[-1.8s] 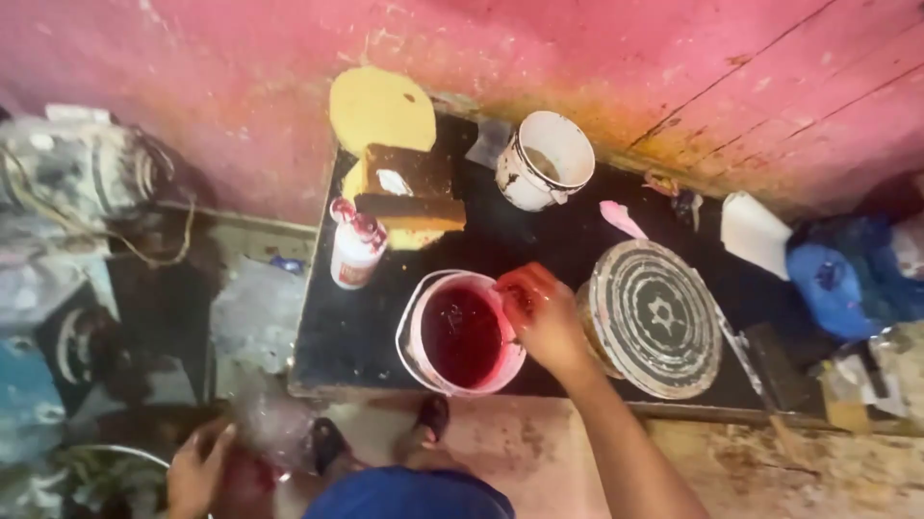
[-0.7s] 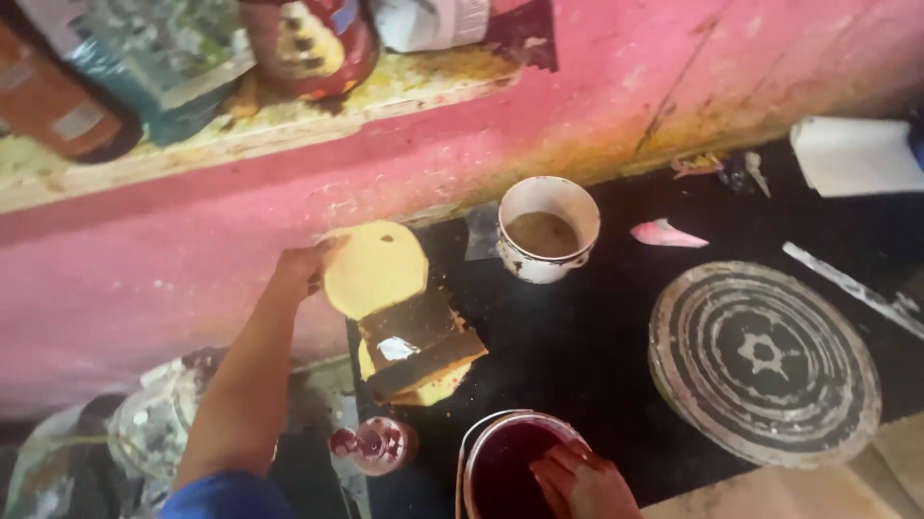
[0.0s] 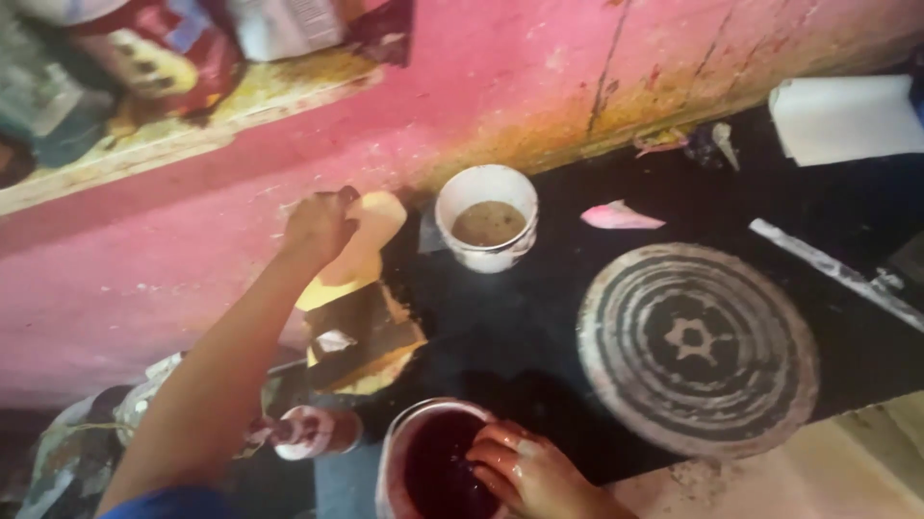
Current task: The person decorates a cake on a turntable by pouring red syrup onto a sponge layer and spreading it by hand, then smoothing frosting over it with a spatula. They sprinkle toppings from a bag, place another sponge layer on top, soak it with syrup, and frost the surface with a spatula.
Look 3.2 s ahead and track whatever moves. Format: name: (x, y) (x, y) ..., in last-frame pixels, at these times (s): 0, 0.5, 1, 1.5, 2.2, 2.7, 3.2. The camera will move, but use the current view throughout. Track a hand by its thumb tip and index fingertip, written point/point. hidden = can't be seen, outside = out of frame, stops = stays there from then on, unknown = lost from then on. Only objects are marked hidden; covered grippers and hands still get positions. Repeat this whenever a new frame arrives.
round sponge cake layer: (354, 248) (576, 260) (680, 346) (664, 342) (664, 330) (662, 363) (662, 363)
small bucket of red syrup: (445, 464) (445, 464) (445, 464) (445, 464) (445, 464) (429, 455) (496, 376)
round metal cake turntable: (694, 345) (694, 345) (694, 345) (694, 345) (694, 345) (655, 358) (659, 360)
left hand: (356, 225)/(352, 200) (595, 229)/(572, 205) (662, 333)/(628, 303) (566, 370)/(540, 333) (384, 479)/(346, 465) (378, 461)/(377, 450) (448, 388)/(447, 368)
right hand: (477, 475)/(473, 460) (766, 330)/(742, 286) (773, 342)/(783, 305) (755, 348)/(756, 327) (698, 367)/(698, 348) (754, 382)/(762, 359) (756, 389)/(749, 387)

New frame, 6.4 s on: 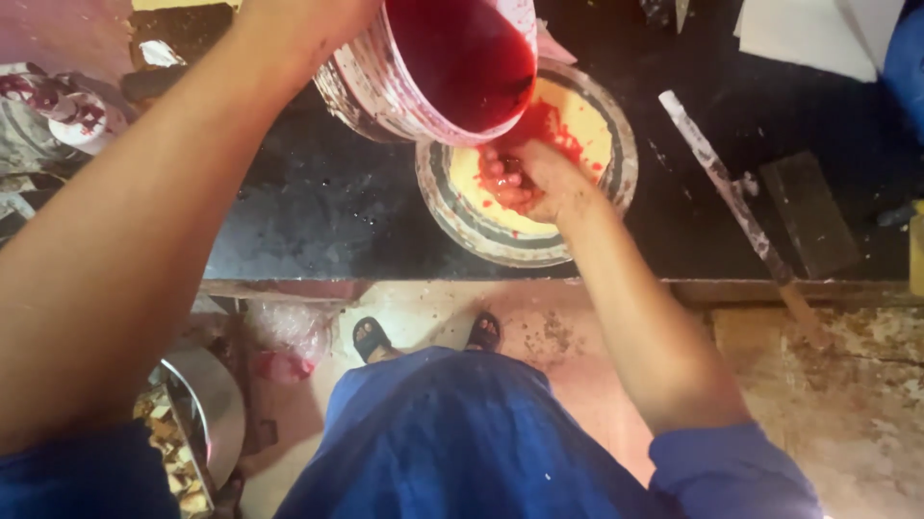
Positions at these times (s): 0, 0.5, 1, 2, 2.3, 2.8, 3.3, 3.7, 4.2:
small bucket of red syrup: hidden hidden (462, 27) (459, 17) outside outside (299, 118) (290, 173) (276, 167)
right hand: (499, 142)/(500, 148) (554, 124)/(555, 137) (587, 79)/(573, 88) (543, 40)/(527, 48) (505, 39)/(490, 42) (502, 50)/(503, 55) (466, 88)/(470, 98) (466, 124)/(471, 136) (506, 142)/(511, 157)

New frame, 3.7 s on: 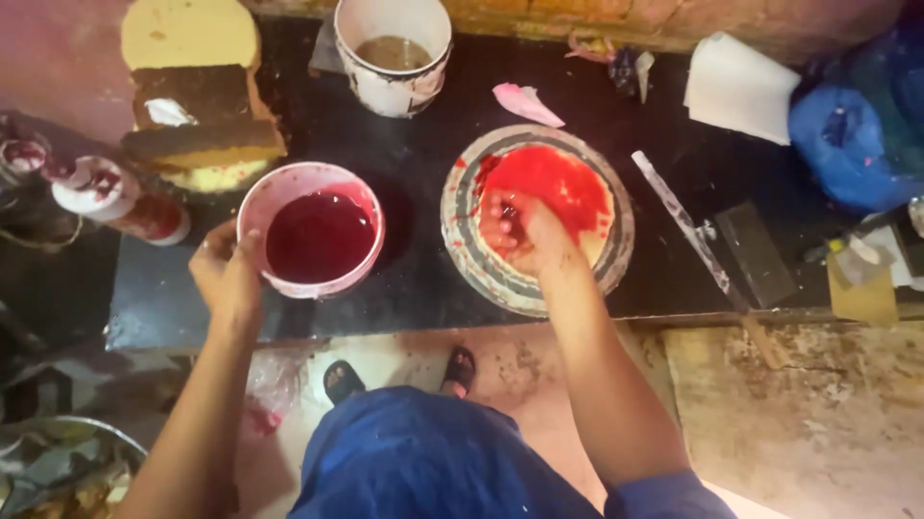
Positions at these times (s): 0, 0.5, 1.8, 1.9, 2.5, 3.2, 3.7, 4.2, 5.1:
round sponge cake layer: (544, 209) (544, 209) (544, 209) (544, 209) (553, 211) (602, 204) (588, 191) (584, 198) (580, 202)
round metal cake turntable: (537, 219) (537, 219) (540, 219) (543, 216) (547, 219) (591, 210) (581, 199) (575, 208) (571, 210)
left hand: (253, 229)/(246, 219) (422, 270)/(395, 235) (451, 249)/(442, 229) (462, 248)/(441, 218) (552, 276)/(549, 202) (619, 242)/(622, 178) (625, 216)/(626, 166) (621, 236)/(629, 191) (605, 237)/(613, 186)
right hand: (494, 195)/(500, 206) (529, 211)/(536, 223) (616, 181)/(602, 193) (609, 178)/(597, 187) (610, 173)/(591, 175) (675, 174)/(649, 161) (676, 141)/(639, 130) (661, 175)/(630, 161) (672, 174)/(651, 159)

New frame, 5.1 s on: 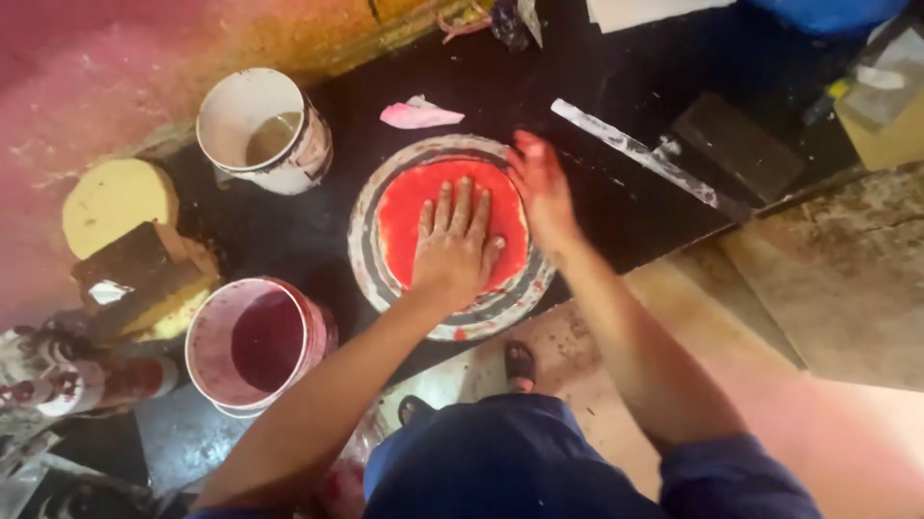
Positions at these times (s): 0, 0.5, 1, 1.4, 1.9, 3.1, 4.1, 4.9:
round metal cake turntable: (453, 238) (457, 237) (466, 241) (461, 233) (468, 229) (468, 229) (473, 229) (466, 224)
left hand: (500, 248)/(486, 195) (488, 250)/(480, 200) (488, 245)/(479, 196) (490, 246)/(472, 197) (500, 245)/(484, 197) (536, 266)/(518, 205) (532, 285)/(516, 218) (535, 284)/(523, 210)
right hand: (537, 156)/(521, 144) (524, 180)/(512, 172) (530, 192)/(527, 176) (538, 179)/(522, 166) (533, 186)/(521, 174) (567, 156)/(535, 142) (539, 169)/(522, 152) (548, 162)/(529, 145)

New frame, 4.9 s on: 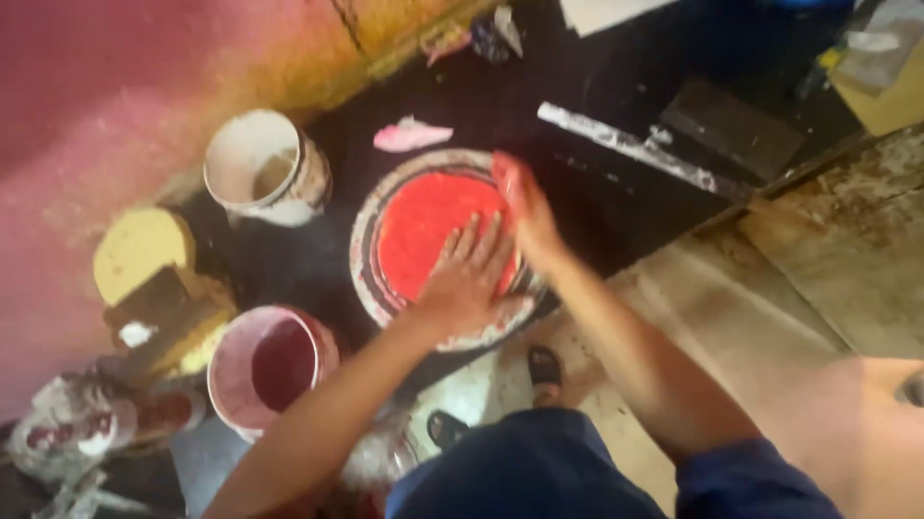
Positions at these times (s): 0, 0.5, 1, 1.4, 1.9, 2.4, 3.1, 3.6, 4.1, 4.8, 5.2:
round sponge cake layer: (446, 241) (458, 242) (454, 242) (455, 233) (443, 238) (456, 255) (465, 245) (442, 252) (451, 243) (465, 249) (464, 261)
round metal cake turntable: (450, 249) (460, 250) (457, 251) (457, 241) (453, 245) (459, 262) (459, 252) (439, 258) (428, 275) stops
left hand: (525, 301)/(506, 229) (522, 323)/(502, 243) (522, 315)/(500, 238) (524, 334)/(502, 253) (510, 342)/(481, 258) (495, 351)/(458, 266) (471, 351)/(433, 280) (202, 432)/(160, 411) (254, 456)/(206, 438) (419, 323)/(366, 269) (420, 298)/(383, 241)
right hand: (524, 178)/(506, 162) (534, 177)/(516, 160) (537, 181)/(520, 161) (543, 178)/(526, 160) (532, 192)/(514, 170) (535, 206)/(522, 185) (558, 180)/(538, 164) (525, 229)/(524, 211) (430, 324)/(406, 269) (459, 269)/(452, 210) (436, 226)/(415, 207)

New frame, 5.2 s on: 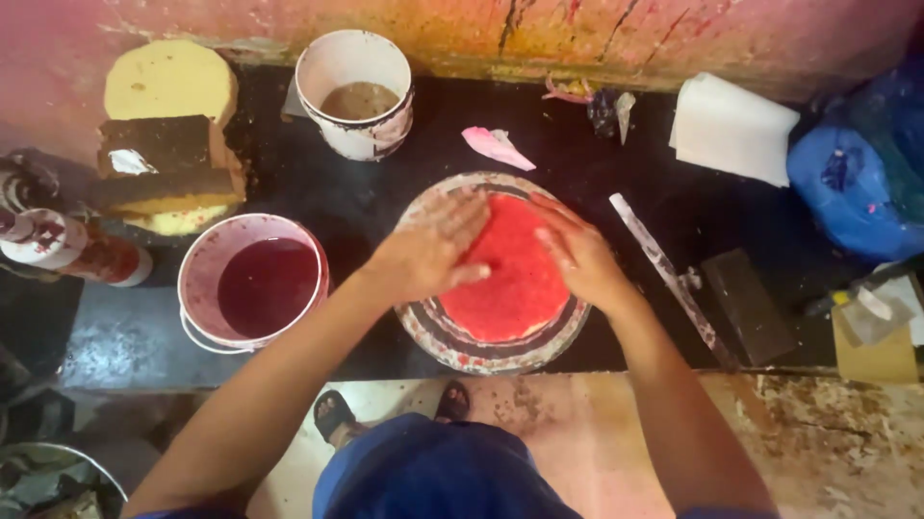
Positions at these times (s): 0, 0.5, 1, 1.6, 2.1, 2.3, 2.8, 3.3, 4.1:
round sponge cake layer: (500, 268) (580, 278) (517, 247) stops
round metal cake turntable: (494, 274) (494, 274) (494, 274) (510, 264) (510, 252) stops
long frosting spatula with wooden handle: (680, 291) (680, 291) (706, 287) (676, 280) (665, 284) (512, 285) (375, 270) (379, 293) (392, 323)
left hand: (483, 280)/(480, 212) (516, 329)/(517, 272) (300, 368)/(256, 317) (487, 359)/(471, 295) (426, 360)/(401, 312) (351, 363)/(336, 330) (170, 320)/(163, 297) (150, 289)/(170, 279) (238, 375)/(235, 367)
right hand: (540, 232)/(530, 204) (645, 336)/(655, 315) (715, 320)/(728, 305) (692, 322)/(703, 312) (658, 334)/(652, 319) (529, 347)/(521, 315) (385, 322)/(383, 290) (380, 338)/(383, 296) (445, 382)/(432, 344)

